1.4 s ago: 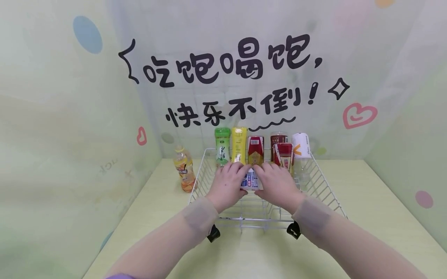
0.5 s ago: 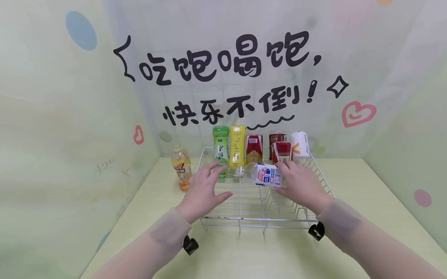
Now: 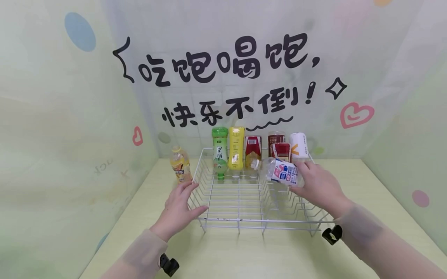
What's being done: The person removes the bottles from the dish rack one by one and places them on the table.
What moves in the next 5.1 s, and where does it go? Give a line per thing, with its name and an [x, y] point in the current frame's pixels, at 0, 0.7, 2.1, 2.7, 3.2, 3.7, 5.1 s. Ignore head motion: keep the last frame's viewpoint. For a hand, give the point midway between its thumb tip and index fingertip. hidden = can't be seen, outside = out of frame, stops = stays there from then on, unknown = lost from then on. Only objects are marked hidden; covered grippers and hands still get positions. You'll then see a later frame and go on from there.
clear bottle with blue and white label: [281, 171] [315, 159] [345, 166] [336, 171] stops
left hand: [196, 195] [190, 203] [192, 206] unknown
right hand: [285, 174] [313, 166] [336, 175] [330, 180] [328, 181] [329, 182] [355, 162]

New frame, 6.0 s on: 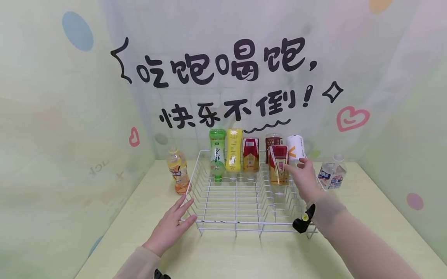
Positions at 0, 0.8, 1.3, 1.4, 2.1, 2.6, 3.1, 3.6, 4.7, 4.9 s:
tea bottle with red and gold label: [279, 168] [278, 165] [278, 165] [279, 165] [281, 163] [277, 155] [274, 152] [266, 155] [247, 167] [245, 168]
right hand: [287, 160] [276, 166] [273, 169] [273, 169] [273, 168] [270, 160] [270, 157] [266, 162] [247, 165] [244, 165]

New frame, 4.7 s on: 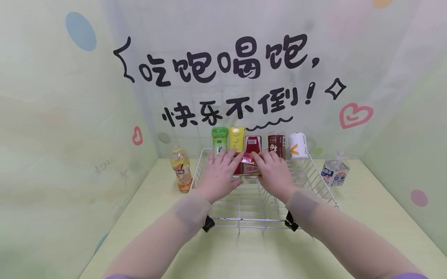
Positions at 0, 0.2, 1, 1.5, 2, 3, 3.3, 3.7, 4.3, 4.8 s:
tea bottle with red and gold label: [249, 165] [248, 166] [244, 166] [243, 166] [241, 167] [226, 162] [217, 162] [198, 156] [161, 154] [145, 158]
left hand: [236, 167] [240, 167] [237, 166] [236, 166] [232, 167] [213, 167] [208, 168] [193, 163] [159, 158] [142, 161]
right hand: [250, 163] [247, 162] [242, 164] [241, 165] [241, 168] [280, 179] [292, 185] [307, 194] [313, 204] [312, 207]

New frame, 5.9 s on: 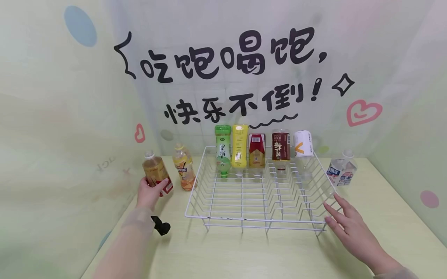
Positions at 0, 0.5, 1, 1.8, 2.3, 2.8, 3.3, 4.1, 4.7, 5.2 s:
tea bottle with red and gold label: [157, 174] [161, 172] [166, 172] stops
left hand: [153, 175] [158, 175] [161, 176] [160, 178] [148, 185] [130, 170] [156, 149] [211, 138] [211, 146] [213, 150]

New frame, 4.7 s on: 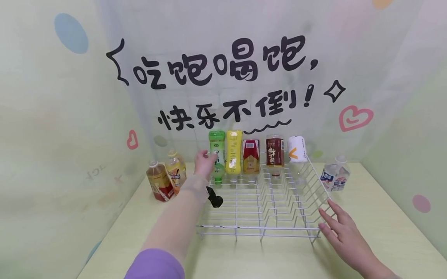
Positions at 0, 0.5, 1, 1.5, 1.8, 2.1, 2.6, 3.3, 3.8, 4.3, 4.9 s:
green tea bottle: [217, 156] [217, 155] [216, 156] [216, 155] [216, 155] [214, 153] [211, 148] [217, 139] [224, 134] [231, 135] [238, 145]
left hand: [205, 152] [207, 156] [209, 159] [210, 161] [212, 161] [210, 159] [209, 154] [214, 146] [219, 142] [220, 148] [221, 154]
right hand: [313, 217] [313, 217] [312, 217] [312, 217] [312, 217] [312, 217] [313, 217] [313, 217] [313, 217] [312, 216] [295, 197]

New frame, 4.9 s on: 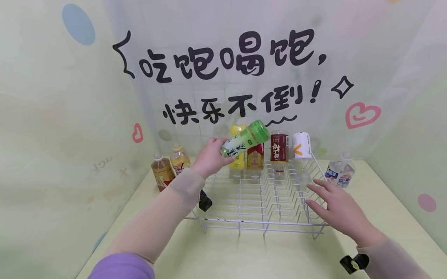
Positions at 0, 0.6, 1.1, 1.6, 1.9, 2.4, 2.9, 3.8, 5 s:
green tea bottle: [243, 140] [251, 152] [249, 158] [250, 162] [250, 163] [249, 164] [252, 164] [284, 153] [367, 159]
left hand: [226, 149] [230, 156] [235, 159] [239, 162] [240, 163] [241, 163] [232, 169] [193, 199] [194, 205]
right hand: [300, 194] [268, 163] [251, 158] [249, 161] [249, 162] [250, 163] [259, 162] [288, 158] [359, 166]

